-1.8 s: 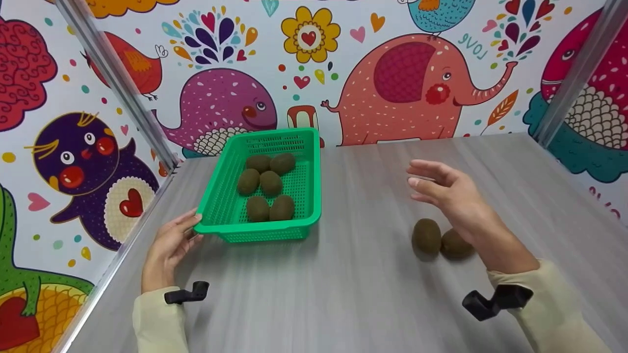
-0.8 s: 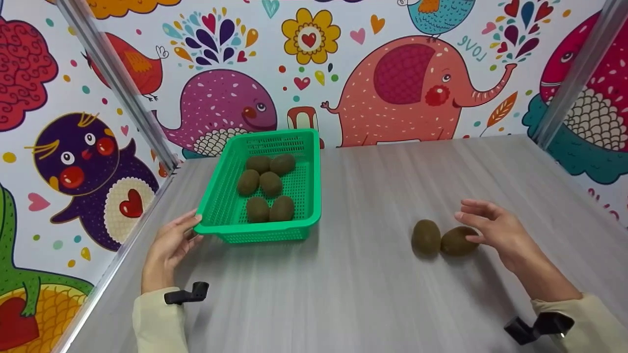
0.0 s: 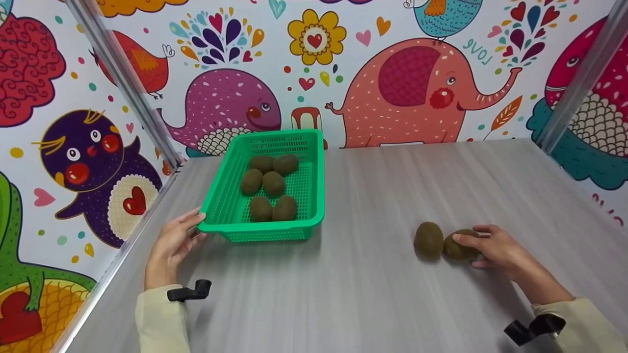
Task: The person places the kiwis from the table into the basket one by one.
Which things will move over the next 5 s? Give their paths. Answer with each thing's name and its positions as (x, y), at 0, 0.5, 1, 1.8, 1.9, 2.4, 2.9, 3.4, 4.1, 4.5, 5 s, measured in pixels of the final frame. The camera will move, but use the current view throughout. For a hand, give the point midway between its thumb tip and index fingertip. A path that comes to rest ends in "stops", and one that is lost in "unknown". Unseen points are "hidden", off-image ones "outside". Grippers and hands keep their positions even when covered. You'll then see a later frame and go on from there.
brown kiwi: (462, 245) (459, 243) (460, 241) (436, 205) (429, 200) (386, 178) (346, 170) (314, 169) (283, 179) (278, 186) (273, 193)
right hand: (467, 235) (458, 237) (456, 234) (433, 199) (425, 195) (390, 175) (346, 167) (313, 168) (284, 175) (282, 183) (291, 181)

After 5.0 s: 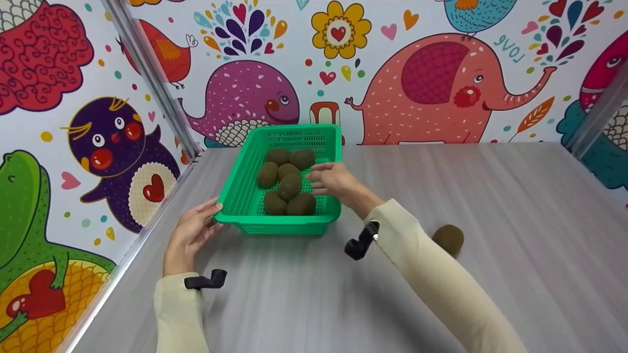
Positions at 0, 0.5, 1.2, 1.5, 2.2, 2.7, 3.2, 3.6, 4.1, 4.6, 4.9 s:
brown kiwi: (447, 241) (447, 241) (447, 241) (447, 241) (447, 241) (446, 243) (440, 241) (432, 226) (413, 205) (397, 182) (382, 174)
right hand: (308, 176) (332, 165) (374, 185) (398, 193) (442, 211) (453, 227) (441, 235) (428, 224) (410, 203) (396, 183) (378, 175)

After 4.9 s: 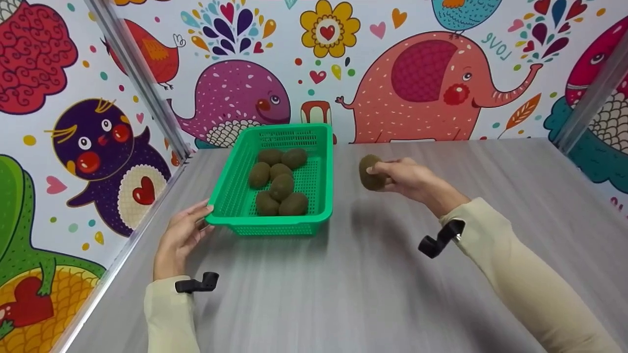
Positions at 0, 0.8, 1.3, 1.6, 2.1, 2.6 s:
brown kiwi: (373, 173) (330, 162) (309, 166) (303, 172) (297, 179) (300, 172)
right hand: (369, 173) (327, 163) (309, 163) (303, 170) (304, 175) (303, 176)

